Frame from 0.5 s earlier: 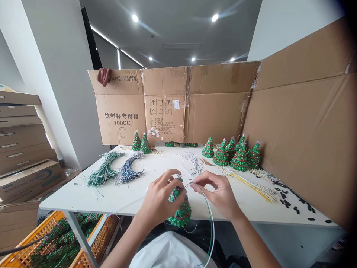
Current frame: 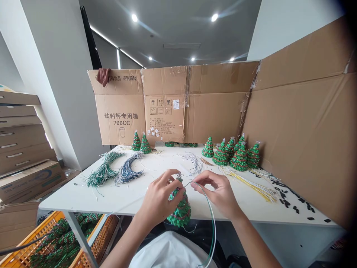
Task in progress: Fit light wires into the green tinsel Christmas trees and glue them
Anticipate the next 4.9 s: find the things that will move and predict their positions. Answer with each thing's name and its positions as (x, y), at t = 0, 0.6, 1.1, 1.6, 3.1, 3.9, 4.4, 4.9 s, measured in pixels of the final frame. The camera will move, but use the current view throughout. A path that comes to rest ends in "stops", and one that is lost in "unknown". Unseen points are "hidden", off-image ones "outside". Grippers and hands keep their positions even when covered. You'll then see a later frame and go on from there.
green and white light wire: (213, 219) (215, 219) (213, 220) (215, 219) (224, 216) (224, 215) (223, 214) (209, 213)

